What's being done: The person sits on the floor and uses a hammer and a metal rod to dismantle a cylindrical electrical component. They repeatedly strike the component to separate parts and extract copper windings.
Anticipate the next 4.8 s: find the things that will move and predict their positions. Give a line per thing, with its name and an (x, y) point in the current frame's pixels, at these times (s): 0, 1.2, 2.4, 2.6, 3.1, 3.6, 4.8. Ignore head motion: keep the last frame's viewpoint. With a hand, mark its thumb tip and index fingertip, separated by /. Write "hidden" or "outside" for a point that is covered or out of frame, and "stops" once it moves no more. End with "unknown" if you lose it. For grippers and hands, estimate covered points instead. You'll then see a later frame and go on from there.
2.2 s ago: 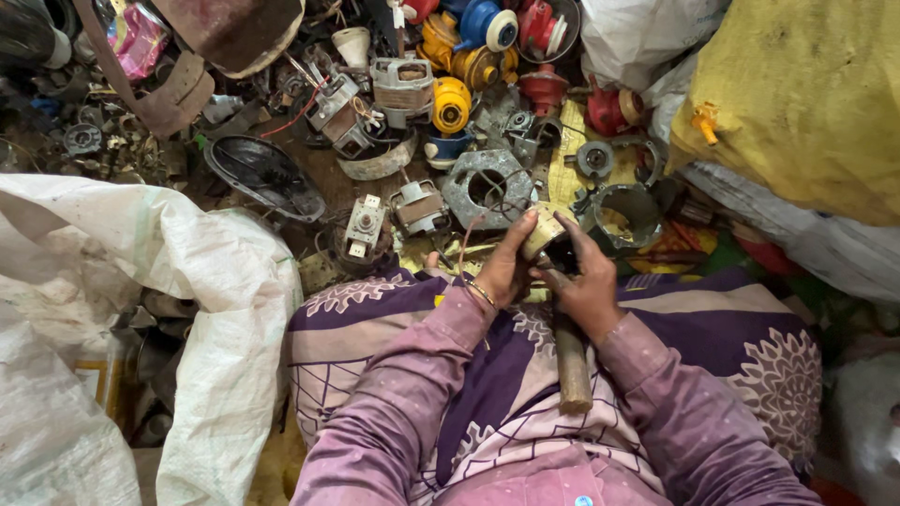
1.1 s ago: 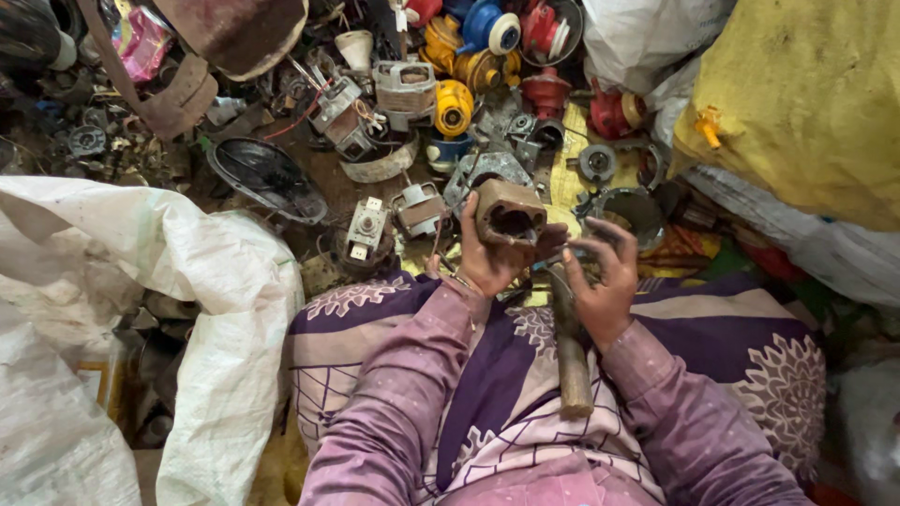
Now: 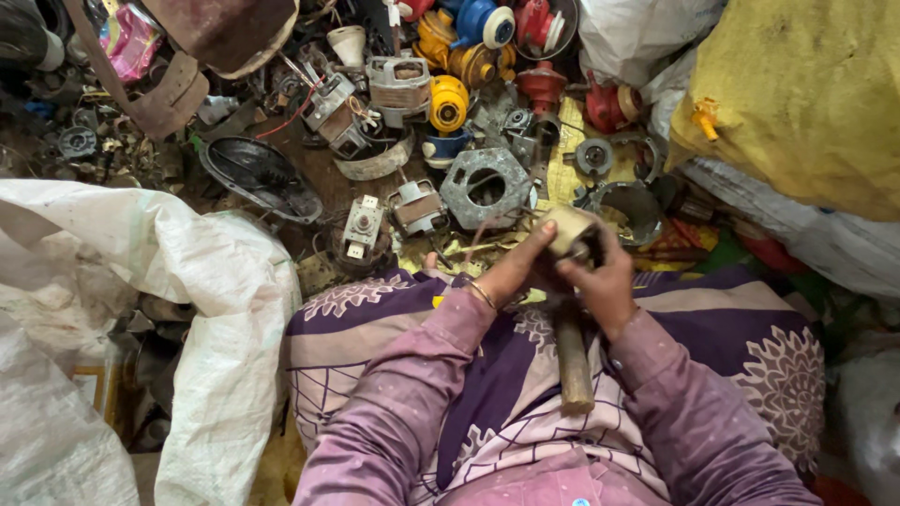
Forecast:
motor stator with copper windings: (571, 236) (583, 259) (584, 260) (588, 260) (587, 256) (580, 238) (487, 218)
left hand: (546, 227)/(565, 234) (583, 296)/(565, 228) (580, 273)/(573, 221) (579, 269)/(578, 218) (573, 248)/(556, 212) (574, 261)/(547, 237) (504, 251)/(487, 178)
right hand: (560, 260)/(582, 213) (618, 217)/(586, 222) (640, 218)/(573, 223) (641, 219)/(577, 222) (646, 216)/(583, 225) (647, 221)/(587, 213) (708, 247)/(738, 246)

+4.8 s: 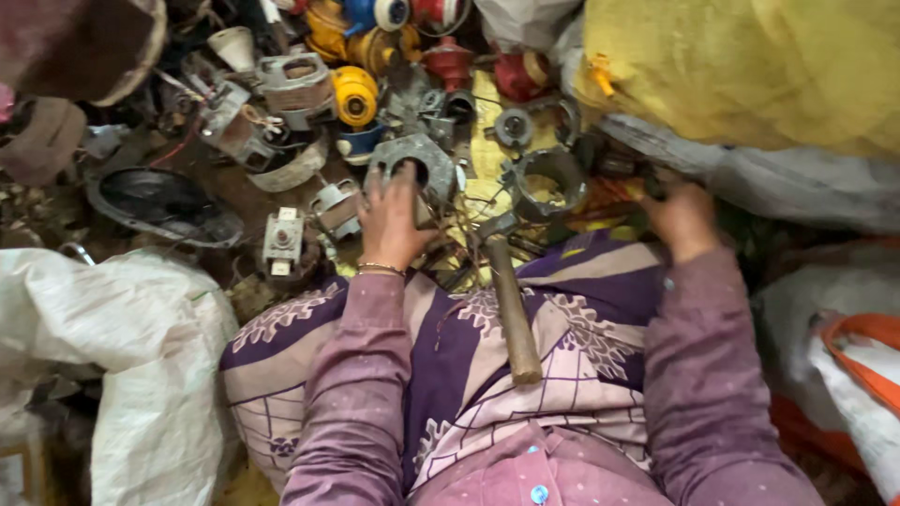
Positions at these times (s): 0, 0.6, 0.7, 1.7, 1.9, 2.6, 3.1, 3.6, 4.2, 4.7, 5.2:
motor stator with copper windings: (413, 208) (410, 205) (408, 207) (403, 218) stops
long red screwdriver rod: hidden hidden hidden (498, 255) (502, 250) (495, 258) (492, 240) (506, 229) (497, 231) (494, 234) (512, 233)
left hand: (438, 238)/(403, 167) (406, 228)/(390, 191) (400, 224)/(387, 189) (409, 240)/(401, 187) (411, 243)/(404, 188) (418, 245)/(403, 185) (403, 243)/(403, 186) (414, 247)/(398, 185) (417, 249)/(397, 186) (409, 246)/(396, 187) (402, 246)/(395, 188)
right hand: (638, 195)/(665, 188) (604, 216)/(605, 196) (594, 209)/(596, 190) (519, 273)/(516, 243) (523, 268)/(520, 243) (521, 264)/(518, 254) (508, 242)/(519, 244) (532, 237)/(522, 224) (524, 239)/(508, 228) (520, 245)/(508, 237) (534, 242)/(525, 229)

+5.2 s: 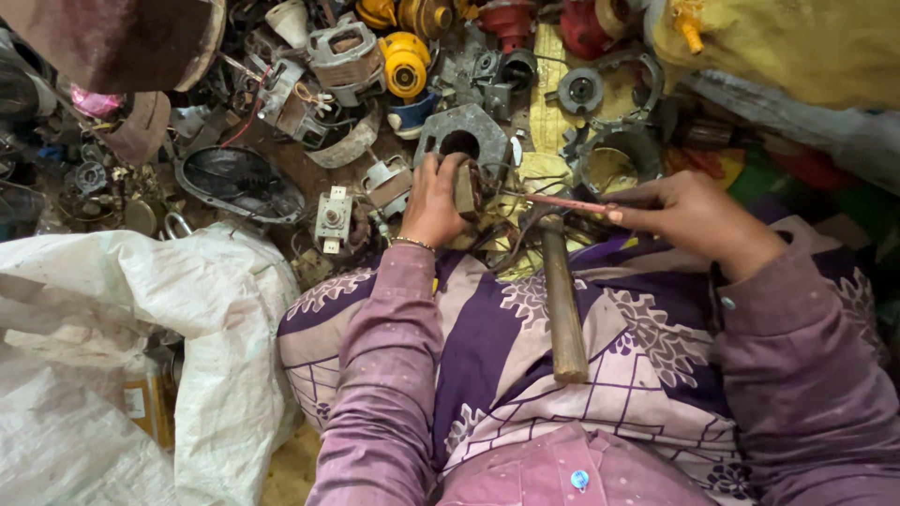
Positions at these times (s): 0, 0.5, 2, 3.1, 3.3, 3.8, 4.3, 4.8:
long red screwdriver rod: (591, 208) (586, 194) (548, 207) (574, 211) (561, 203) (551, 199) stops
left hand: (470, 219)/(462, 157) (475, 224)/(461, 156) (466, 215)/(456, 154) (450, 213)/(439, 154) (451, 215)/(440, 153) (446, 214)/(447, 156) stops
right hand: (615, 220)/(608, 203) (621, 212)/(612, 195) (568, 213)/(573, 206) (588, 234)/(587, 201) (584, 232)/(574, 197) (582, 224)/(568, 195) (584, 226)/(571, 201) (586, 225)/(570, 205)

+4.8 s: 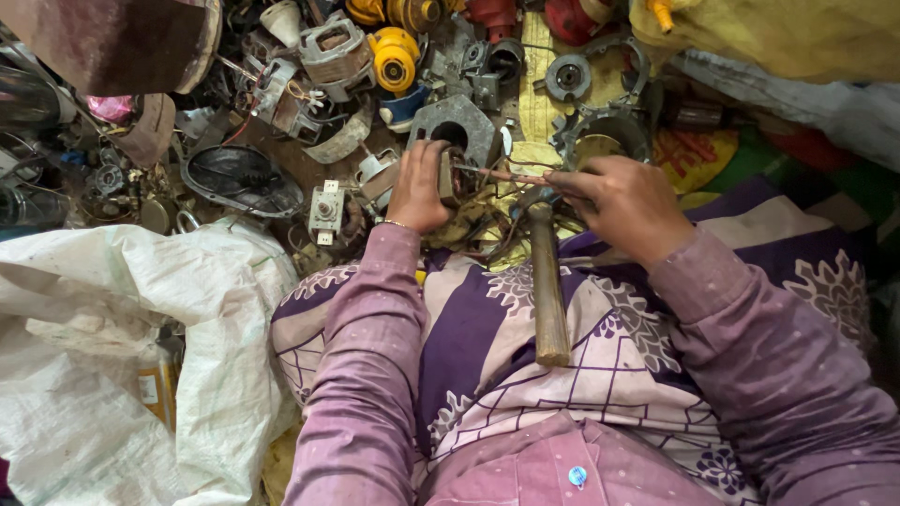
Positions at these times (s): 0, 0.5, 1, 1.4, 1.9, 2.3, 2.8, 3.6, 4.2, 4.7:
motor stator with copper windings: (449, 176) (450, 175) (448, 173) (451, 177) (451, 177) (451, 178) (451, 171) (465, 167) (499, 179) (492, 174)
long red screwdriver rod: (534, 180) (506, 201) (543, 191) (539, 211) (526, 218) (487, 205) (539, 215) (659, 180) (625, 200) (635, 174)
left hand: (446, 199)/(443, 140) (441, 200)/(443, 143) (443, 198)/(435, 140) (440, 204)/(440, 143) (441, 202)/(441, 144) (441, 199)/(439, 143) (450, 193)/(430, 138) (494, 193)/(451, 131) (519, 207)/(483, 136) (533, 210)/(489, 134)
right hand: (570, 201)/(552, 181) (544, 231)/(523, 205) (568, 223)/(557, 189) (558, 229)/(546, 206) (545, 238)/(533, 215) (522, 234)/(525, 230) (557, 238)/(547, 208) (691, 150)/(702, 115) (634, 200)/(645, 174) (637, 181)/(644, 158)

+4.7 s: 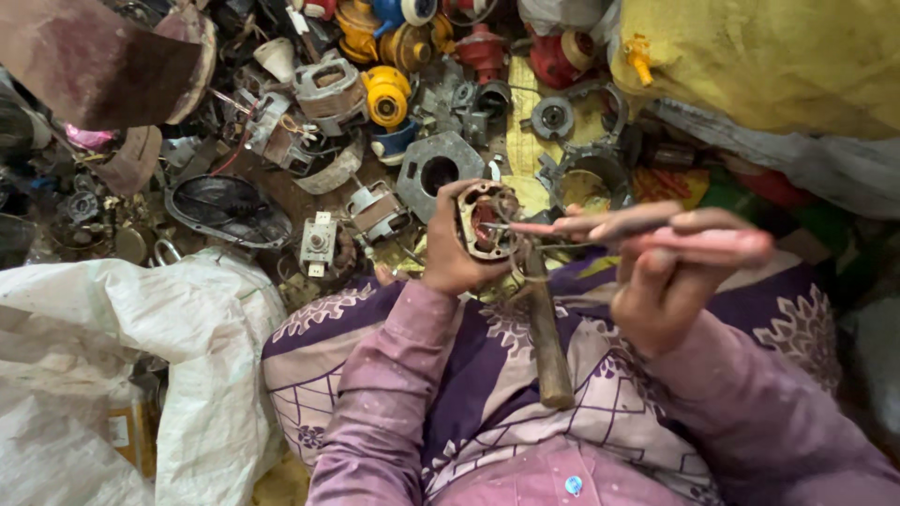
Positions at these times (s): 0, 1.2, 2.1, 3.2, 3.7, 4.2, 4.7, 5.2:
motor stator with copper windings: (487, 221) (498, 216) (476, 197) (387, 224) (407, 216) (412, 217) (399, 251) (388, 243)
hammer with wooden handle: (544, 320) (544, 320) (544, 320) (577, 288) outside (503, 330) (443, 374) (558, 505)
long red screwdriver rod: (633, 238) (735, 251) (630, 261) hidden hidden hidden hidden hidden
left hand: (525, 256)/(483, 182) (524, 245)/(486, 175) (512, 224)/(461, 170) (428, 241)/(350, 188) (451, 233)/(370, 179) (449, 230)/(369, 185) (455, 262)/(373, 211) (446, 250)/(300, 210)
right hand: (636, 245)/(643, 226) (654, 261)/(665, 236) (681, 173)/(675, 200) (547, 247)/(554, 258) outside/(694, 399) (493, 303)/(515, 265) (439, 347)/(446, 314) (519, 496)/(531, 395)

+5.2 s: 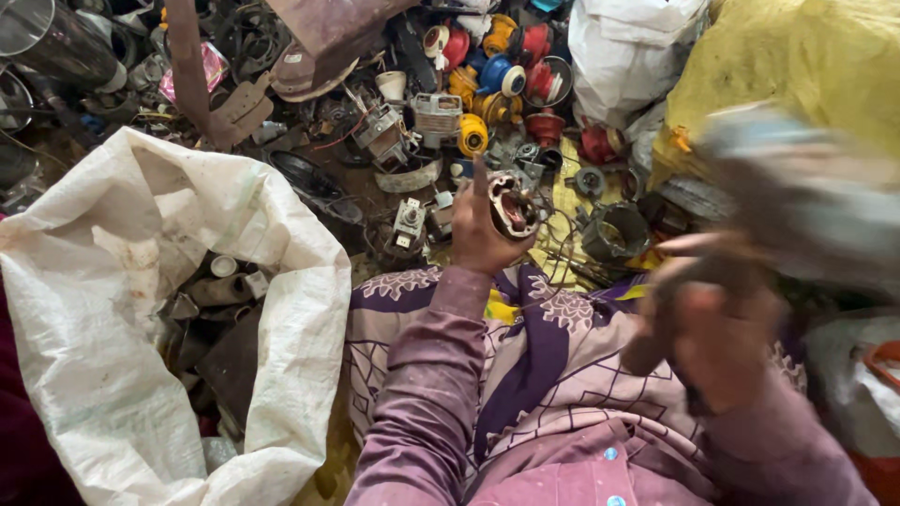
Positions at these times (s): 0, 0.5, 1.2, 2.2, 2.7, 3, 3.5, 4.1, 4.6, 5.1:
motor stator with copper windings: (510, 207) (515, 207) (512, 213) (510, 228) (504, 203) (517, 223) (511, 220) (522, 215) (481, 216) (489, 207)
hammer with wooden handle: (731, 260) (697, 242) (656, 253) (560, 288) (707, 276) (570, 275) (568, 279) (595, 276) (648, 264) (605, 318)
left hand: (538, 228)/(472, 160) (546, 228)/(476, 158) (541, 230)/(482, 157) (547, 233)/(492, 168) (536, 220)/(467, 156) (541, 230)/(490, 160) (538, 235)/(489, 158) (548, 238)/(505, 164) (465, 188)/(460, 187) (467, 187)/(485, 184)
right hand: (680, 295)/(664, 263) (699, 273)/(659, 265) (638, 284)/(621, 269) (550, 273)/(548, 292) (659, 321)/(636, 298) (555, 267)/(558, 282) (565, 275)/(564, 293) (587, 275)/(581, 285) (633, 253)/(627, 272) (589, 313)/(610, 302)

